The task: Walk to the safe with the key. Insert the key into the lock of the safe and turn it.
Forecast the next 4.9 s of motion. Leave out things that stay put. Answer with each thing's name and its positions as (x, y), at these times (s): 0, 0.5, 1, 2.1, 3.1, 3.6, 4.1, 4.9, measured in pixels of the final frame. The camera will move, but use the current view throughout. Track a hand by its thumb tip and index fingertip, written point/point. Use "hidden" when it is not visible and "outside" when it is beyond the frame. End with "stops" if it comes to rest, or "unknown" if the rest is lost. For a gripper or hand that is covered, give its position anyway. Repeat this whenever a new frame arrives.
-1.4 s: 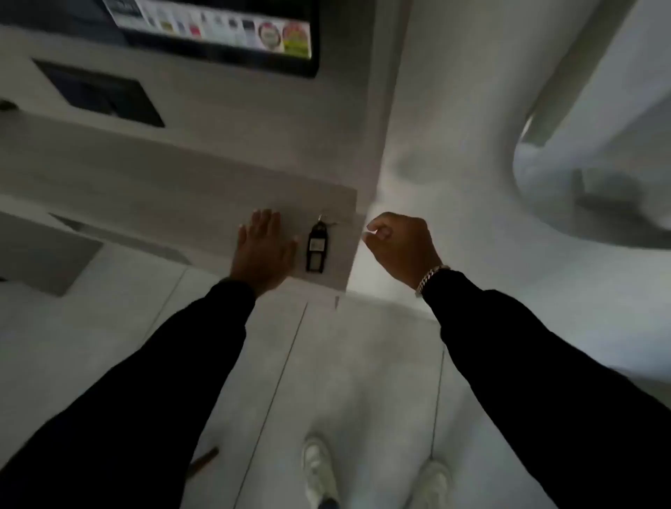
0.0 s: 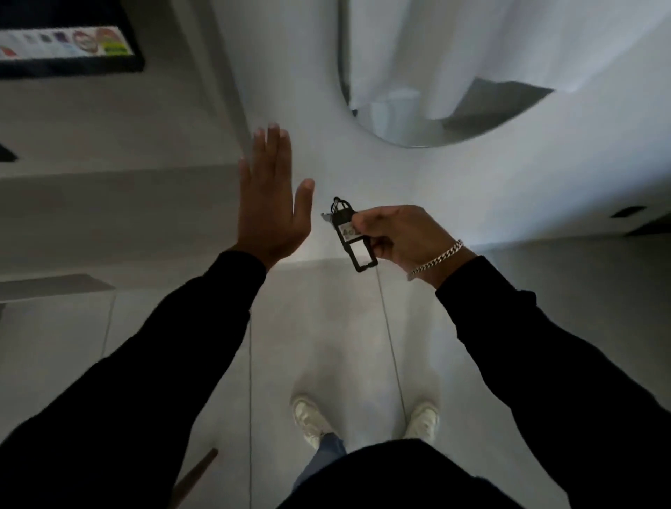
key with black numbered fob: (351, 234) (662, 253) outside outside outside outside outside outside
left hand: (302, 183)/(276, 139) (655, 173)/(626, 113) outside outside outside outside outside outside
right hand: (347, 223)/(344, 224) (668, 241)/(657, 246) outside outside outside outside outside outside

